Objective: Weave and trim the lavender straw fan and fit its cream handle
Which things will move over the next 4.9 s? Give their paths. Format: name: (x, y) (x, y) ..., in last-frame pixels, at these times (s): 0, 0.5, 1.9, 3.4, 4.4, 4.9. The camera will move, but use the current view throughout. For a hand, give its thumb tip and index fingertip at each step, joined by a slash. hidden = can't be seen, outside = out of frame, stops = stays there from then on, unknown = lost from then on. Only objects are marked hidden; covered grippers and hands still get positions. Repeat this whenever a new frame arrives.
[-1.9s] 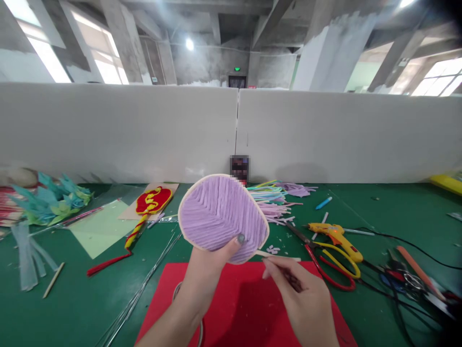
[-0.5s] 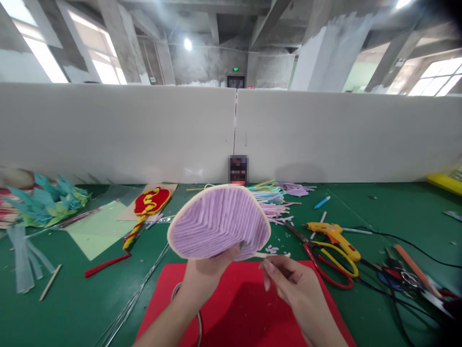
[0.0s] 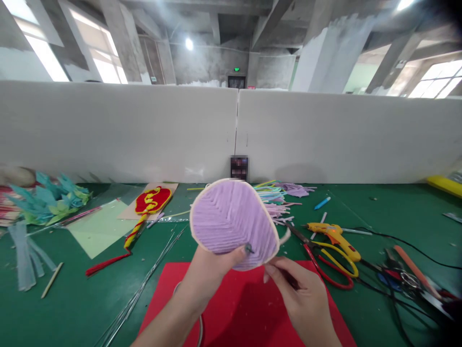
lavender woven fan with cream trim: (233, 224) (230, 221) (222, 218) (225, 220) (219, 215) (246, 233)
thin dark green wire stem: hidden hidden (288, 278) (289, 283) (269, 313) (267, 327)
left hand: (249, 244)/(238, 216) (245, 238)/(232, 214) (238, 234)/(222, 213) (242, 234)/(231, 211) (224, 221)/(224, 215) (251, 246)/(250, 237)
right hand: (269, 266)/(263, 276) (271, 265)/(264, 270) (270, 262)/(263, 267) (271, 266)/(266, 258) (288, 250)/(269, 251) (257, 259)/(253, 255)

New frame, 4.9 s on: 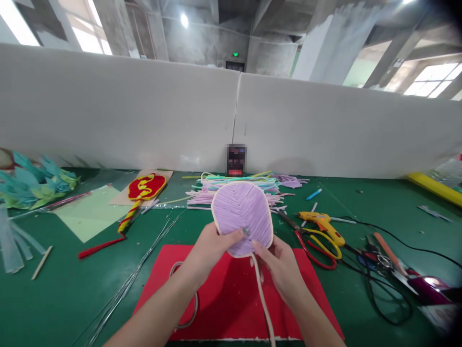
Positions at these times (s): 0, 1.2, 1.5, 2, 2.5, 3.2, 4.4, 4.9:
lavender woven fan with cream trim: (242, 218) (244, 217) (243, 216) (243, 216) (245, 216) (233, 208) (209, 197) (218, 198)
thin dark green wire stem: (259, 299) (265, 297) (266, 297) (267, 297) (270, 297) (272, 289) (270, 256) (264, 290)
left hand: (247, 230)/(246, 222) (241, 224)/(240, 219) (245, 229)/(244, 221) (246, 230)/(243, 221) (247, 232)/(246, 223) (242, 225)/(239, 215) (225, 211)/(219, 200) (228, 214)/(226, 201)
right hand: (252, 242)/(248, 239) (255, 239)/(251, 233) (256, 239)/(252, 229) (254, 239)/(251, 231) (257, 240)/(251, 234) (248, 244)/(247, 240) (257, 245)/(250, 241) (253, 243)/(245, 252)

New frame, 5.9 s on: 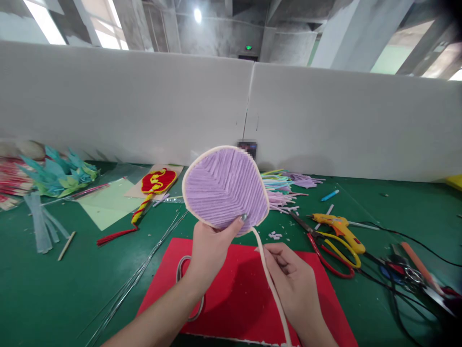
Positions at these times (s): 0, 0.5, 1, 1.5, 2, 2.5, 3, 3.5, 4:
left hand: (241, 217)/(237, 208) (243, 217)/(238, 199) (243, 217)/(238, 196) (240, 220)/(237, 198) (239, 220)/(236, 197) (241, 215)/(240, 199) (242, 218)/(236, 193) (242, 217)/(237, 195) (242, 218)/(237, 197)

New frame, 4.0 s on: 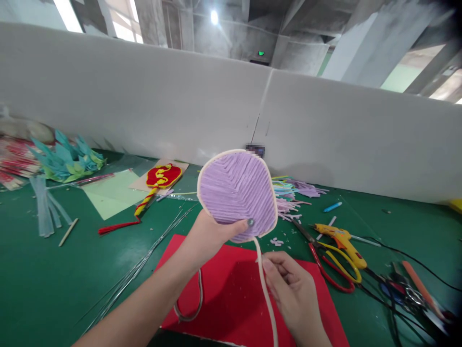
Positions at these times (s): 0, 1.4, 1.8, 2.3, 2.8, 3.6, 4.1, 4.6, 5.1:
lavender woven fan with cream trim: (238, 196) (258, 209) (256, 214) (242, 201) (238, 198) (244, 197) (246, 192) (251, 195) (250, 191)
thin dark green wire stem: hidden (284, 278) (285, 284) (289, 280) (291, 283) hidden hidden hidden (297, 280)
left hand: (251, 221)/(247, 199) (271, 240)/(264, 213) (257, 219)/(262, 217) (244, 208)/(248, 203) (239, 206)/(243, 200) (248, 214)/(251, 206) (255, 223)/(251, 199) (256, 223)/(263, 214) (260, 232)/(260, 207)
right hand: (263, 260)/(258, 267) (278, 260)/(273, 271) (273, 257)/(269, 265) (270, 264)/(263, 263) (272, 266)/(265, 261) (277, 263)/(270, 270) (276, 262)/(269, 271) (276, 264)/(269, 268) (276, 266)/(270, 264)

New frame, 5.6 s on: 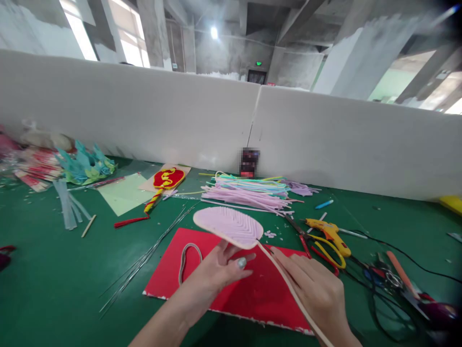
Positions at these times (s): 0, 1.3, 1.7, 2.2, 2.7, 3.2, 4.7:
lavender woven fan with cream trim: (229, 227) (227, 211) (230, 213) (229, 215) stops
thin dark green wire stem: hidden (259, 276) (264, 281) (267, 273) (266, 273) (266, 284) (261, 273)
left hand: (246, 257)/(243, 229) (234, 228)/(237, 222) (237, 232)/(240, 226) (237, 233)/(239, 227) (236, 233)/(239, 226) (236, 233)/(239, 227) (230, 228)/(227, 220)
right hand: (286, 267)/(273, 251) (249, 255)/(247, 265) (252, 257)/(252, 271) (254, 262)/(248, 262) (251, 263)/(247, 268) (250, 256)/(250, 269) (250, 261)/(244, 264)

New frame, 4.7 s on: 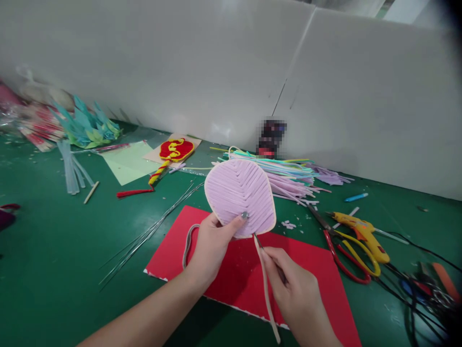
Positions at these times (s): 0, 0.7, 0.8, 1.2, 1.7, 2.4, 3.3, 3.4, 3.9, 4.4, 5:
lavender woven fan with cream trim: (240, 198) (241, 197) (241, 196) (240, 195) (244, 200) (252, 190) (234, 196) stops
thin dark green wire stem: (281, 275) (284, 271) (284, 271) (279, 270) (287, 272) (300, 267) (290, 274) (290, 273) (291, 272) (289, 271) (286, 271)
left hand: (246, 215)/(241, 204) (246, 215)/(244, 205) (246, 216)/(243, 203) (246, 215)/(241, 203) (246, 216)/(245, 210) (265, 237)/(259, 201) (248, 217)/(237, 192) (248, 217)/(238, 192) (248, 217)/(238, 194) (246, 215)/(240, 196) (245, 215)/(236, 192)
right hand: (268, 259)/(259, 258) (268, 256)/(260, 258) (265, 256)/(260, 262) (265, 252)/(258, 261) (269, 257)/(262, 258) (285, 253)/(286, 247) (276, 261)/(268, 250) (274, 260)/(267, 250) (272, 258)/(263, 256) (272, 258)/(266, 252) (270, 255)/(262, 255)

